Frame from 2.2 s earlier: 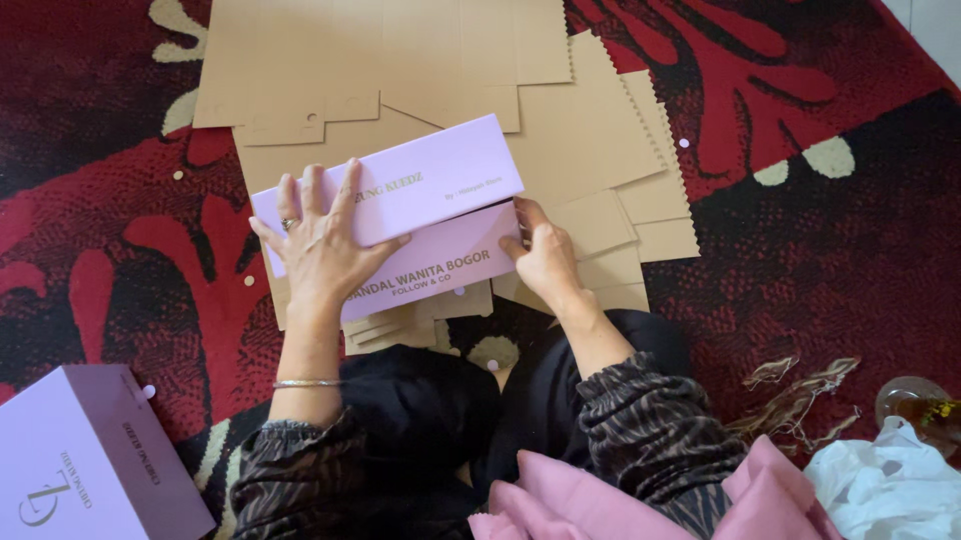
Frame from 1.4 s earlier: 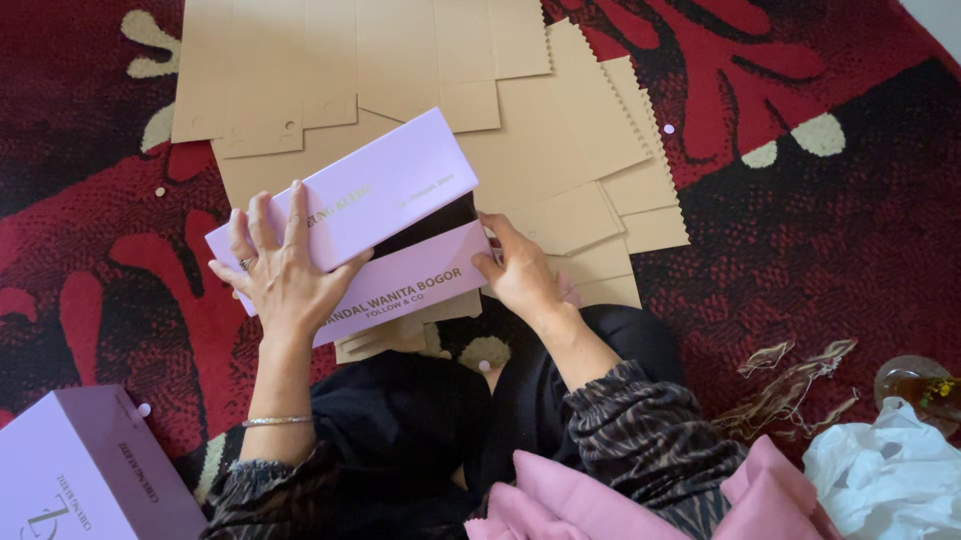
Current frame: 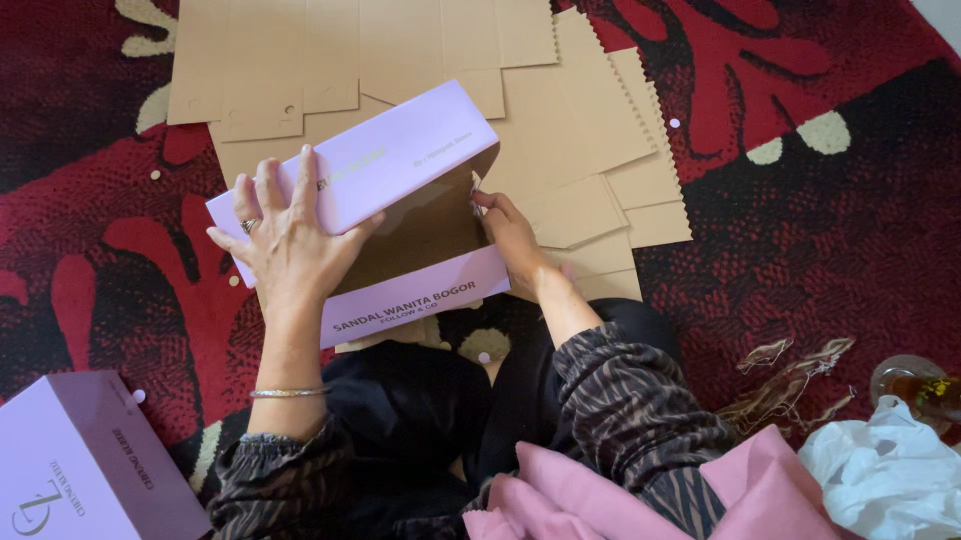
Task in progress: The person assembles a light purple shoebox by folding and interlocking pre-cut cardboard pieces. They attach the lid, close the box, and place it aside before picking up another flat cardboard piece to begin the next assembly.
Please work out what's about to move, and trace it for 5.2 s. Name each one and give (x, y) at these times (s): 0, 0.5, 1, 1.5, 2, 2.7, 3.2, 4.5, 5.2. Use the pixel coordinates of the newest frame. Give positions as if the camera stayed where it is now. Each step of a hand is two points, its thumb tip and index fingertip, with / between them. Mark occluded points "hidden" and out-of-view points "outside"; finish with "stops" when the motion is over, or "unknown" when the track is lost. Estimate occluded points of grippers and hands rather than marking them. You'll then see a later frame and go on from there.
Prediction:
light purple shoebox: (372, 214) (374, 218) (380, 240) (402, 261) (419, 249) (445, 217) (453, 196) (414, 198) (388, 199)
left hand: (383, 223)/(309, 154) (384, 233)/(315, 161) (375, 280)/(342, 208) (368, 327)/(385, 284) (322, 284)/(262, 282) (333, 248)/(357, 253) (354, 242)/(345, 223) (387, 253)/(340, 229) (395, 248)/(299, 241)
right hand: (489, 216)/(471, 198) (490, 214)/(470, 198) (502, 196)/(481, 195) (523, 207)/(507, 226) (521, 206)/(511, 219) (557, 169)/(538, 187) (585, 158)/(553, 175) (502, 233)/(492, 140) (432, 242)/(377, 156)

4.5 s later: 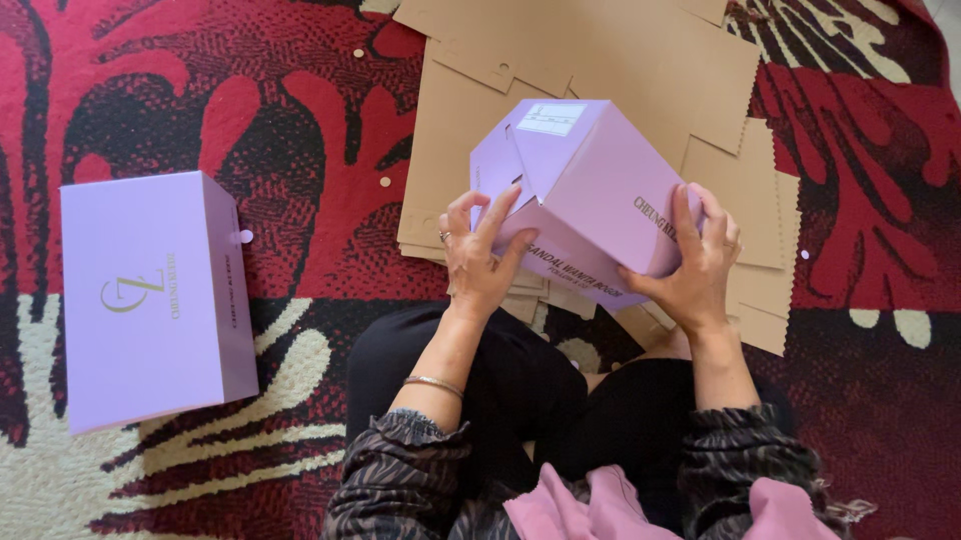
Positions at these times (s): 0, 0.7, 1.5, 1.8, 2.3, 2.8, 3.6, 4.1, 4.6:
light purple shoebox: (583, 199) (542, 188) (508, 188) (496, 174) (484, 172) (464, 195) (524, 159) (529, 167) (530, 164)
left hand: (534, 233)/(514, 190) (516, 232)/(439, 180) (544, 235)/(569, 156) (543, 214)/(549, 141) (521, 218)/(531, 150) (481, 244)/(507, 187) (466, 173)/(439, 123) (465, 112)/(427, 127) (459, 132)/(441, 134)
right hand: (623, 270)/(681, 190) (556, 245)/(561, 148) (588, 270)/(613, 241) (554, 266)/(580, 243) (555, 251)/(563, 238) (554, 268)/(551, 242) (573, 219)/(637, 168) (581, 242)/(599, 210) (568, 249)/(592, 223)

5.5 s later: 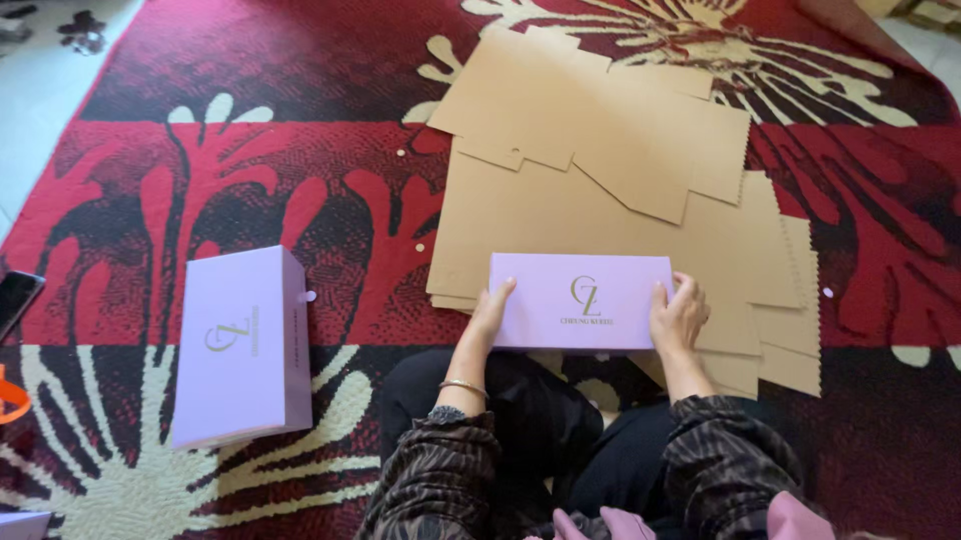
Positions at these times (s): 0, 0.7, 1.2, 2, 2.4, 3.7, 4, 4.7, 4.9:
light purple shoebox: (580, 301) (587, 272) (588, 291) (588, 308) (607, 307) (613, 275) (620, 265) (629, 278) (619, 284)
left hand: (519, 273)/(513, 274) (457, 248)/(496, 239) (504, 281)/(497, 249) (451, 256)/(503, 259) (470, 261)/(513, 261) (481, 247)/(520, 261) (491, 259)/(519, 250) (500, 273)/(512, 239) (474, 241)/(499, 224)
right hand: (650, 272)/(676, 262) (725, 247)/(661, 241) (665, 296)/(668, 276) (668, 291)/(657, 273) (676, 254)/(657, 239) (710, 263)/(680, 251) (716, 258)/(682, 247) (738, 238)/(692, 228) (738, 235)/(689, 227)

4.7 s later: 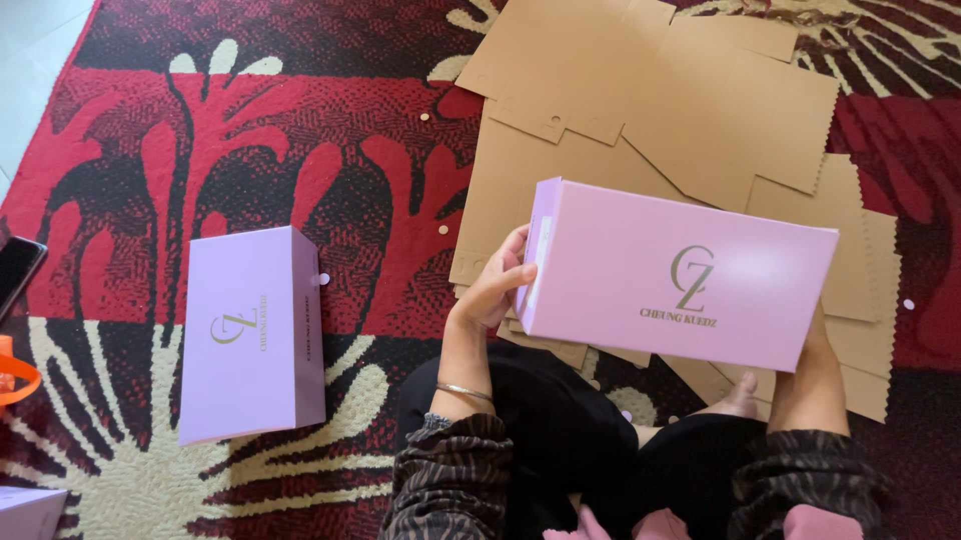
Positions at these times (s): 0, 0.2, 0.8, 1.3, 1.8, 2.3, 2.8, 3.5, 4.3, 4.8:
light purple shoebox: (676, 276) (664, 282) (647, 297) (615, 293) (622, 301) (632, 323) (633, 332) (370, 274) (272, 381) (275, 397)
left hand: (533, 266)/(546, 224) (505, 228)/(532, 205) (489, 248)/(530, 220) (467, 243)/(502, 206) (474, 251)/(506, 232) (488, 233)/(507, 247) (524, 312)/(505, 206) (298, 307)/(300, 301) (173, 402)/(74, 423) (318, 456)/(276, 386)
right hand: (810, 237)/(752, 219) (810, 235)/(749, 218) (812, 256)/(743, 236) (806, 279)/(723, 254) (803, 281)/(731, 260) (804, 255)/(759, 281) (785, 249)/(739, 257) (811, 253)/(769, 252) (821, 254)/(778, 257) (805, 256)/(783, 245)

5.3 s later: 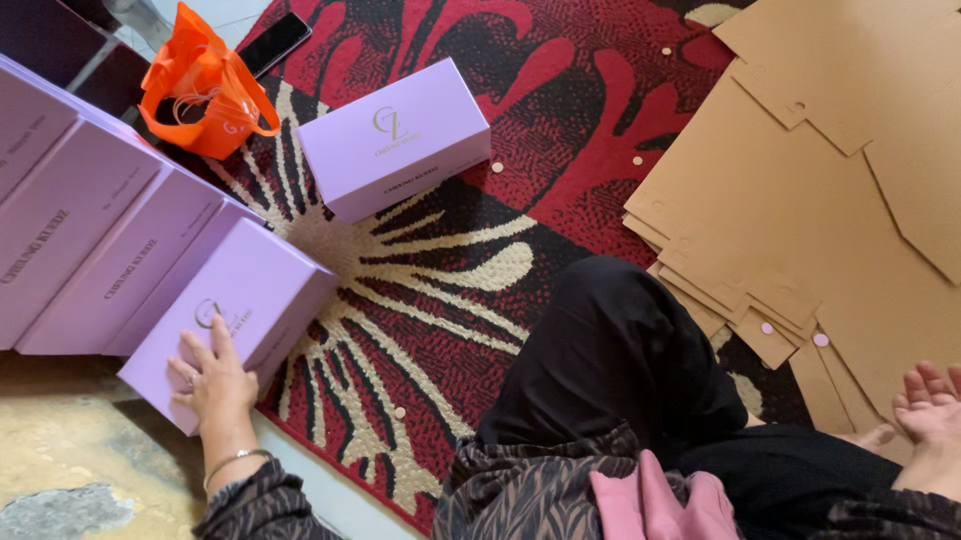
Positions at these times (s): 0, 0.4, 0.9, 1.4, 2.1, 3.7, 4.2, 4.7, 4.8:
light purple shoebox: (230, 322) (217, 308) (249, 319) stops
light purple shoebox: (395, 138) (395, 138) (395, 138) (391, 141) (389, 143) (171, 300) (181, 293) (185, 286) (185, 286)
left hand: (257, 370)/(215, 302) (243, 355)/(204, 281) (290, 306)/(208, 250) (364, 173)/(294, 152) (391, 203)/(330, 147) (173, 408)/(135, 397) (265, 329)/(197, 285) (329, 327)/(258, 306) (364, 334)/(308, 309)
right hand: outside/(958, 338) outside/(959, 341) outside/(956, 350) outside/(955, 368) outside/(946, 365) outside unknown

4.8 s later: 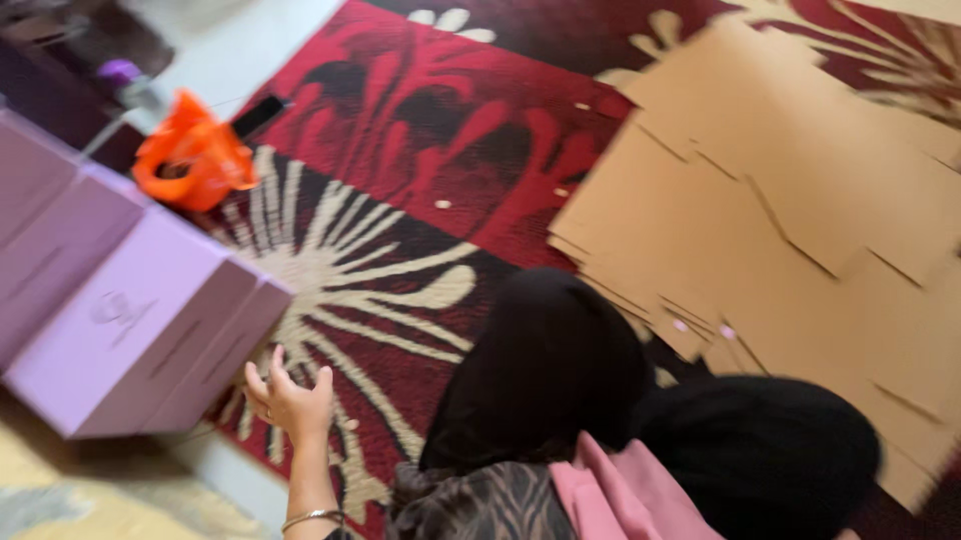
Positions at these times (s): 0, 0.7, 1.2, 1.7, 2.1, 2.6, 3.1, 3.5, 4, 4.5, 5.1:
flat pre-cut cardboard sheet: (803, 143) (803, 143) (803, 143) (803, 143) (783, 145) (733, 180) (636, 238) (634, 232) (630, 225) stops
left hand: (329, 360)/(277, 337) (404, 359)/(396, 336) (501, 315)/(497, 289) (593, 364)/(596, 308) (591, 369)/(595, 325) (610, 340)/(619, 298) (609, 333)/(629, 326) (615, 326)/(641, 316) (639, 302)/(634, 291) (632, 319)/(630, 289) (632, 326)/(625, 291)
right hand: (841, 475)/(849, 459) (770, 504)/(813, 506) outside/(797, 533) (749, 285)/(798, 257) (750, 252)/(798, 226) (718, 302)/(725, 300) (651, 404)/(670, 354) (681, 402)/(691, 349) (723, 330)/(746, 334) (715, 337)/(762, 331) (681, 348)/(759, 330)

